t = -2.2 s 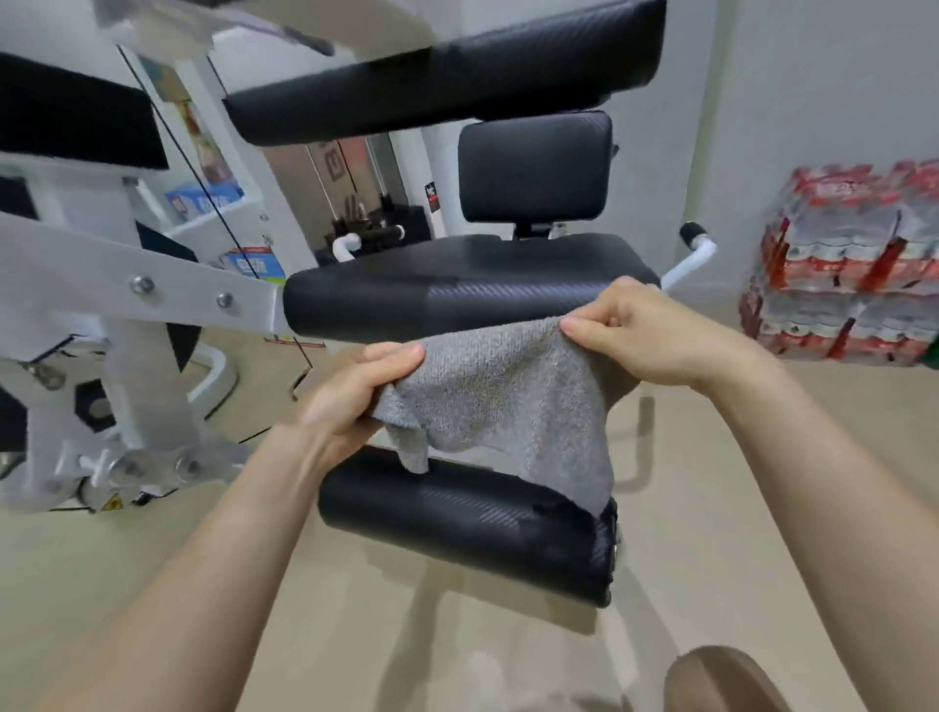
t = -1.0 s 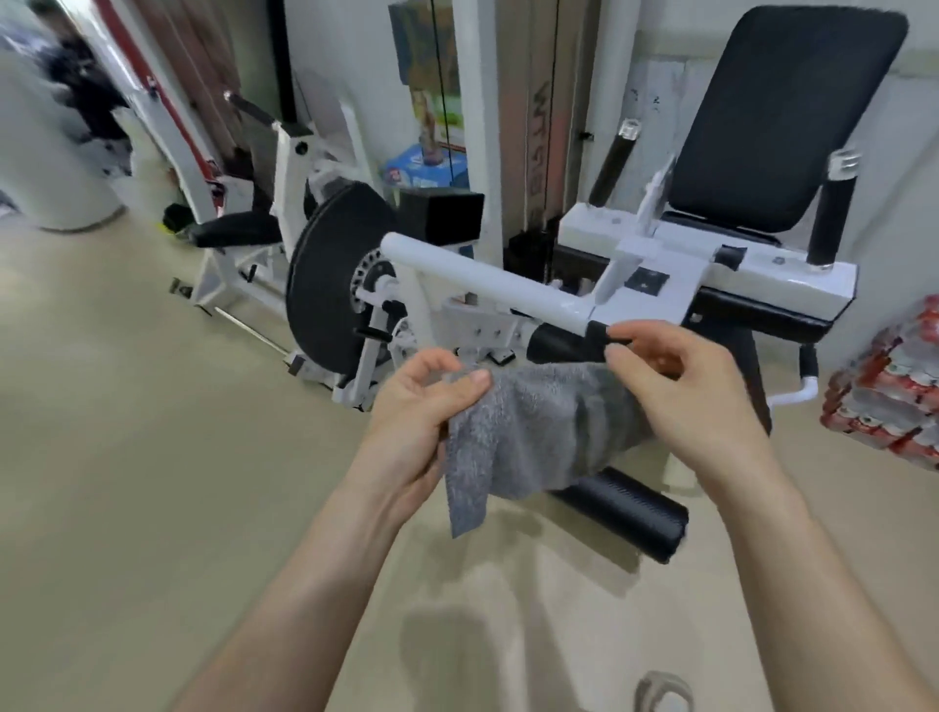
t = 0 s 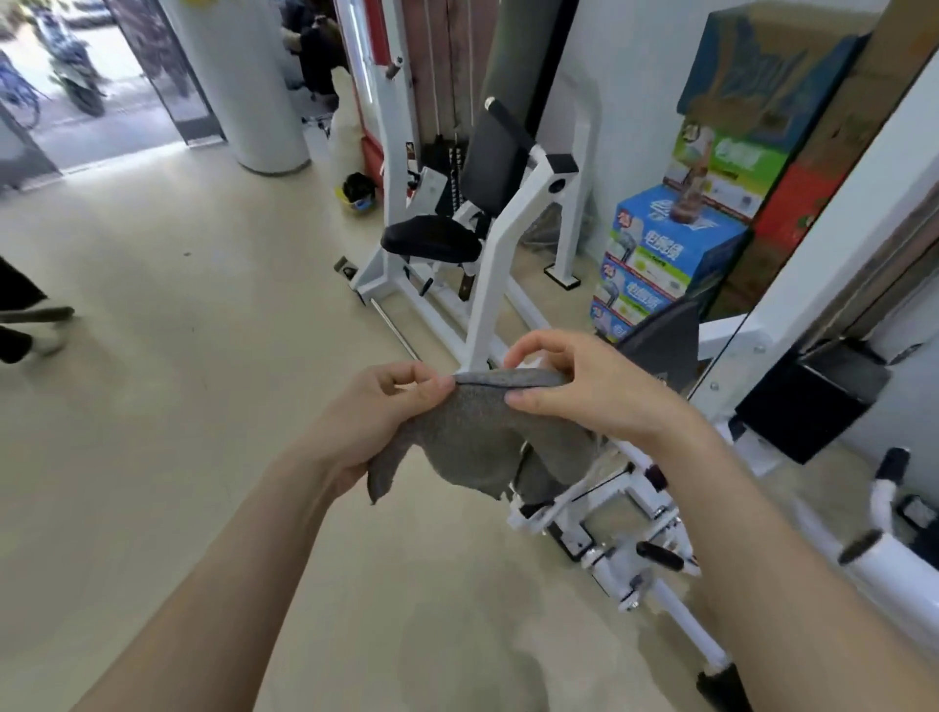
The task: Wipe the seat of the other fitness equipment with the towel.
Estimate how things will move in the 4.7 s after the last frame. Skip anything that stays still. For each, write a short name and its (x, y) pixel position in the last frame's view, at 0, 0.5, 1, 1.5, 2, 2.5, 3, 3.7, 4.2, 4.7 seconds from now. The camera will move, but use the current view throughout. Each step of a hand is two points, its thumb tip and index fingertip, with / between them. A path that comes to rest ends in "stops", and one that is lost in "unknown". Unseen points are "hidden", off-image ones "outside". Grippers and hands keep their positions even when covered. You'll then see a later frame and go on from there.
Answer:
gray towel: (487, 426) (353, 249) (376, 170) (419, 115) (426, 209) (439, 232) (433, 227) (455, 246) (418, 235) (425, 235)
left hand: (461, 378)/(445, 405) (319, 248)/(311, 254) (339, 137)/(342, 142) (390, 104)/(395, 102) (400, 204)/(409, 210) (449, 223)/(459, 221) (437, 221)/(449, 223) (467, 238)/(480, 239) (416, 233)/(431, 235) (427, 225)/(438, 222)
right hand: (501, 391)/(505, 379) (412, 197)/(405, 209) (427, 146)/(421, 143) (448, 115)/(445, 114) (428, 213)/(434, 216) (448, 224)/(462, 224) (434, 225)/(448, 226) (466, 241)/(482, 250) (414, 240)/(423, 255) (431, 222)/(444, 223)

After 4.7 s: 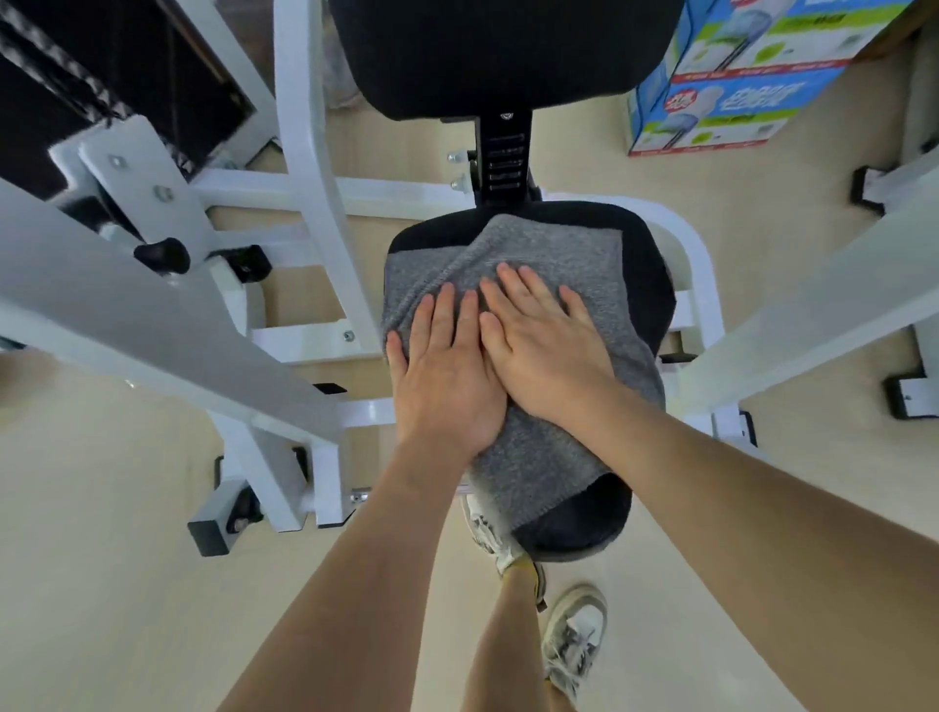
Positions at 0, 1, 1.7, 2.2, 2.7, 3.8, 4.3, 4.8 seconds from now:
gray towel: (525, 360) (553, 438) (569, 411) (604, 327) (608, 308) (597, 327) (605, 441) (567, 488)
left hand: (489, 333)/(470, 282) (520, 474)/(517, 444) (583, 446)/(537, 389) (636, 344)/(620, 290) (632, 245)/(634, 205) (609, 347)/(592, 281) (573, 499)/(540, 425) (503, 588)/(510, 612)
right hand: (490, 310)/(488, 267) (508, 448)/(482, 388) (599, 413)/(634, 367) (654, 323)/(629, 321) (654, 225)/(638, 253) (620, 322)/(652, 277) (675, 448)/(689, 400) (635, 528)/(619, 513)

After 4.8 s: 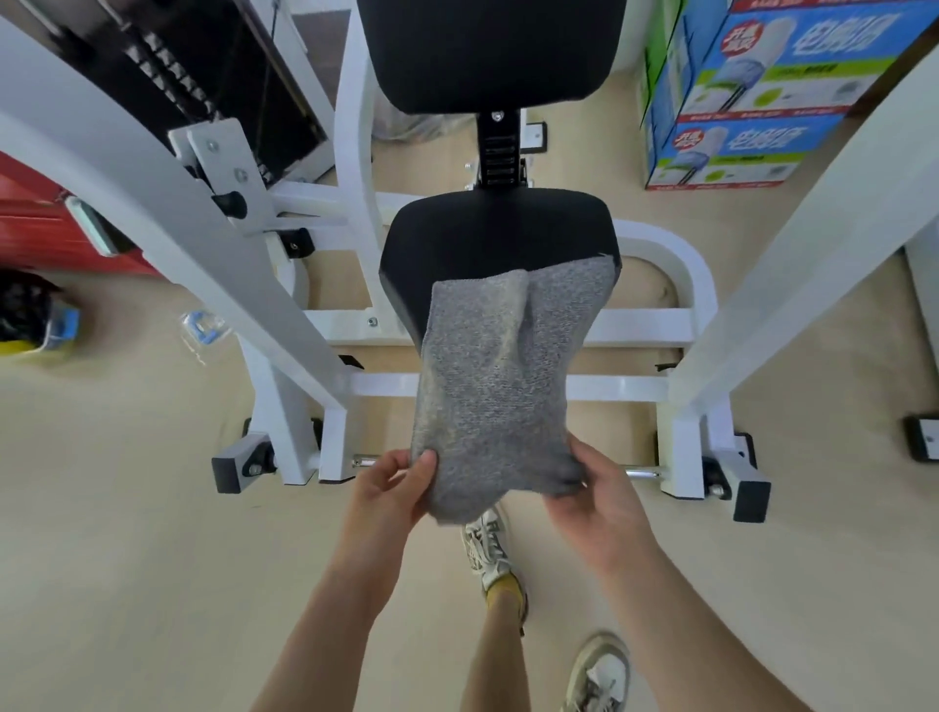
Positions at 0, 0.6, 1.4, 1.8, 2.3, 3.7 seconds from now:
gray towel: (499, 389) (478, 360) (427, 314) (383, 240) hidden (477, 441)
left hand: (432, 456)/(433, 472) (348, 361)/(357, 341) (432, 347)/(413, 331) (370, 270)/(402, 266) (398, 234)/(411, 240) (510, 457)/(503, 501)
right hand: (558, 439)/(547, 426) (607, 304)/(615, 268) (434, 344)/(455, 313) (372, 268)/(387, 223) (387, 242)/(394, 254) (531, 454)/(496, 413)

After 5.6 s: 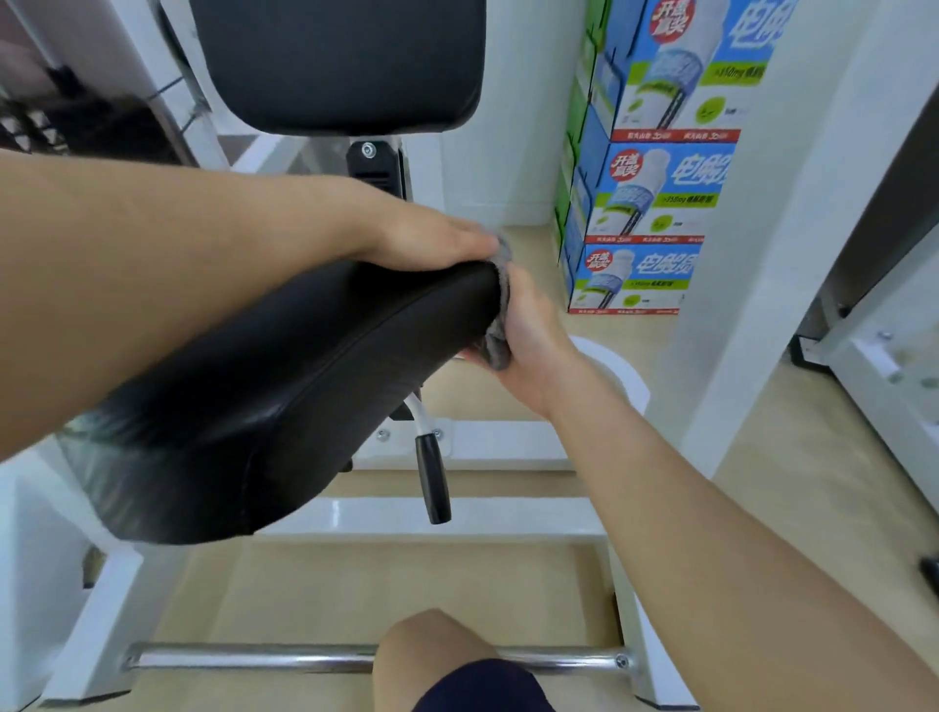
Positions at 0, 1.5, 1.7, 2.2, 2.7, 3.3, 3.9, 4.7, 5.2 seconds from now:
gray towel: (499, 311) (394, 337) (364, 366) (255, 436) (163, 194) hidden hidden hidden hidden
left hand: (500, 255)/(491, 251) (225, 359)/(273, 331) (147, 413)/(177, 368) outside outside unknown
right hand: (495, 259)/(460, 270) (453, 429)/(429, 430) (436, 474)/(431, 475) (497, 502)/(481, 502) outside unknown

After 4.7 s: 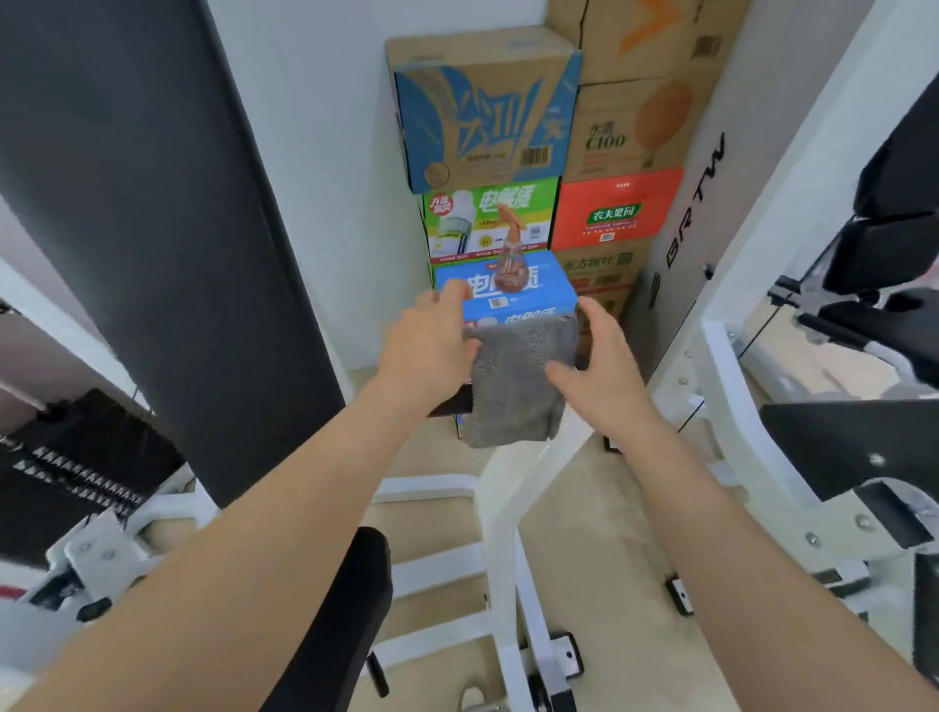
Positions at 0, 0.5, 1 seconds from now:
gray towel: (516, 379) (524, 393) (530, 406)
left hand: (479, 336)/(472, 301) (480, 453)/(496, 414) (506, 436)/(513, 393)
right hand: (545, 359)/(568, 302) (532, 401)/(525, 383) (551, 442)/(538, 385)

